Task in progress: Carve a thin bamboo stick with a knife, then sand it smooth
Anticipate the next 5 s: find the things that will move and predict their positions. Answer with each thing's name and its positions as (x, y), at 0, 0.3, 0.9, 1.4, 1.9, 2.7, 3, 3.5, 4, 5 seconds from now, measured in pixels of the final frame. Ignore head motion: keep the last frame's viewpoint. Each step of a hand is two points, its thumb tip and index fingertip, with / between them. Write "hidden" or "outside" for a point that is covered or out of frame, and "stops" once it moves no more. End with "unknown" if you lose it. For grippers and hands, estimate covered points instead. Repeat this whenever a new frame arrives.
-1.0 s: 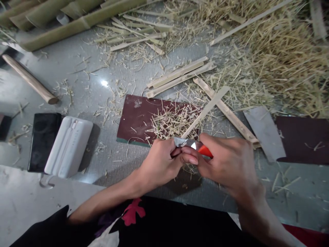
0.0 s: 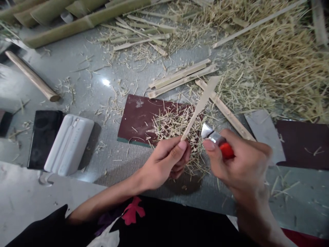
thin carved bamboo stick: (191, 123) (195, 127) (200, 127) (197, 126) (204, 133) (195, 127) (194, 129) (200, 131) (199, 133) (189, 128)
orange utility knife: (223, 145) (213, 152) (212, 152) (211, 153) (209, 155) (207, 152) (225, 150) (211, 153) (207, 154) (201, 151)
left hand: (191, 142)/(186, 160) (193, 149)/(188, 160) (193, 148)/(192, 150) (194, 156)/(187, 162) (208, 172)/(197, 176) (209, 165)/(177, 164) (211, 160)/(176, 161) (192, 147)/(187, 160) (198, 167)/(190, 168) (203, 155)/(176, 161)
right hand: (199, 142)/(218, 154) (191, 153)/(212, 157) (193, 152)/(211, 155) (192, 154)/(213, 158) (191, 155)/(210, 159) (191, 147)/(212, 156) (203, 145)/(221, 156) (192, 151)/(213, 157) (187, 155)/(208, 157) (188, 145)/(207, 156)

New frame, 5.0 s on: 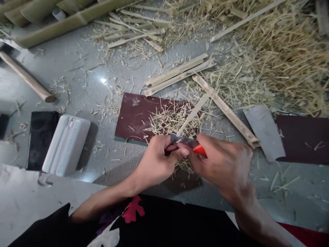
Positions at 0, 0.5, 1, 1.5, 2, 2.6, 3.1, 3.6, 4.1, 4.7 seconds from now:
thin carved bamboo stick: (185, 126) (182, 127) (190, 129) (194, 131) (190, 128) (185, 127) (192, 129) (187, 129) (184, 127) (181, 132)
orange utility knife: (198, 149) (219, 148) (206, 152) (205, 153) (204, 149) (209, 146) (204, 151) (204, 149) (199, 147) (224, 140)
left hand: (199, 153)/(173, 159) (185, 140)/(182, 152) (189, 152)/(186, 162) (202, 166)/(192, 168) (205, 160)/(185, 163) (204, 152)/(165, 154) (203, 164)/(180, 166) (203, 153)/(173, 160) (199, 151)/(164, 157) (183, 142)/(181, 160)
right hand: (185, 143)/(205, 153) (194, 146)/(214, 154) (185, 152)/(206, 157) (184, 153)/(208, 158) (186, 147)/(210, 156) (191, 143)/(210, 150) (186, 149)/(204, 154) (186, 145)/(208, 153) (185, 143)/(204, 152) (194, 139)/(205, 148)

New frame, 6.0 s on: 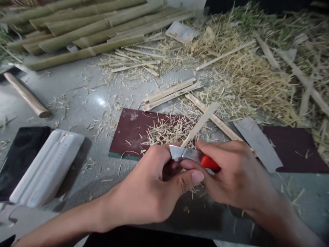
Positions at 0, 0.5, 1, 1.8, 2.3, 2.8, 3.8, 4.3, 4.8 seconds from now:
thin carved bamboo stick: (190, 137) (192, 133) (188, 134) (188, 135) (185, 139) (201, 146) (222, 131) (224, 130) (186, 130)
orange utility knife: (206, 161) (205, 155) (201, 157) (201, 156) (218, 146) (252, 136) (295, 127) hidden hidden
left hand: (198, 175)/(182, 180) (202, 160)/(190, 170) (202, 164)/(189, 175) (204, 163)/(195, 170) (199, 149)/(175, 164) (194, 155)/(189, 177) (181, 145)/(192, 157) (177, 139)/(180, 153) (150, 107)/(153, 109)
right hand: (184, 163)/(208, 169) (187, 155)/(199, 157) (185, 154)/(202, 162) (181, 155)/(203, 162) (197, 145)/(214, 157) (218, 134)/(209, 133) (277, 103)/(281, 126) unknown

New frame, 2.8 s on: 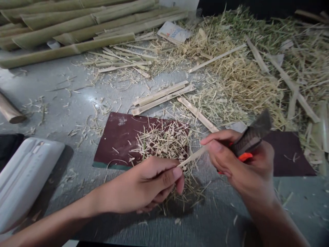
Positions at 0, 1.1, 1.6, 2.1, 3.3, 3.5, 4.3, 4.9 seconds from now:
thin carved bamboo stick: (192, 158) (213, 142) (216, 140) (177, 140) (211, 135) (206, 133) (207, 130) (193, 131)
orange utility knife: (244, 149) (287, 140) hidden hidden (199, 168) (198, 168) (196, 169) (193, 165)
left hand: (184, 169)/(179, 193) (171, 158)/(183, 170) (166, 151)/(169, 165) (137, 115)/(140, 117) (171, 167)/(176, 172) (170, 167)/(174, 175) (180, 177)/(166, 177) (183, 167)/(165, 174)
right hand: (210, 145)/(200, 143) (269, 113)/(272, 137) unknown

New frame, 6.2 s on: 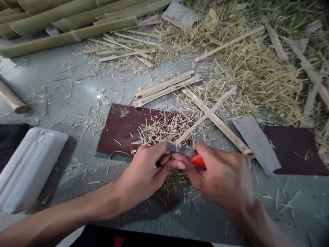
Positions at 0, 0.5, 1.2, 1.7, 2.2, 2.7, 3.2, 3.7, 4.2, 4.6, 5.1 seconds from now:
thin carved bamboo stick: (197, 124) (195, 127) (195, 129) (195, 136) (201, 134) (192, 132) (187, 136) (185, 128) (198, 132) (190, 131) (185, 133)
orange utility knife: (197, 159) (212, 154) (202, 159) (198, 163) (200, 165) (197, 160) (202, 158) (198, 162) (198, 162) (196, 161) (197, 159)
left hand: (182, 160)/(165, 169) (185, 159)/(162, 171) (175, 155)/(176, 164) (179, 169)/(171, 175) (192, 174)/(173, 176) (193, 161)/(171, 169) (186, 157)/(155, 168) (173, 152)/(170, 167) (180, 164)/(174, 171) (185, 160)/(169, 169) (185, 157)/(158, 168)
right hand: (176, 157)/(201, 165) (186, 150)/(206, 156) (179, 159)/(202, 164) (176, 165)/(196, 166) (176, 165)/(197, 167) (177, 158)/(201, 165) (181, 153)/(202, 162) (177, 162)/(199, 166) (176, 161)/(196, 163) (177, 158)/(200, 166) (177, 156)/(200, 164)

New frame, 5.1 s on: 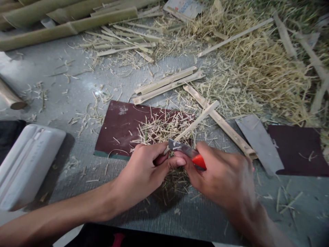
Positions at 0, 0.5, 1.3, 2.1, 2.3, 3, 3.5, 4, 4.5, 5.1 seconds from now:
thin carved bamboo stick: (186, 132) (188, 134) (202, 117) (200, 123) (197, 123) (187, 123) (195, 121) (197, 126) (189, 127) (221, 134)
orange utility knife: (197, 158) (203, 158) (200, 161) (200, 162) (198, 161) (198, 158) (202, 161) (199, 162) (202, 158) (232, 160)
left hand: (185, 157)/(157, 167) (184, 156)/(160, 167) (172, 155)/(169, 174) (185, 164)/(165, 174) (185, 162)/(158, 171) (182, 155)/(154, 167) (184, 160)/(173, 169) (189, 164)/(162, 172) (187, 158)/(155, 168) (187, 171)/(193, 188)
right hand: (177, 155)/(200, 164) (181, 153)/(203, 161) (178, 160)/(198, 164) (178, 160)/(196, 164) (177, 159)/(200, 166) (178, 155)/(200, 163) (179, 158)/(199, 163) (177, 159)/(199, 165) (180, 154)/(201, 161) (194, 155)/(193, 158)

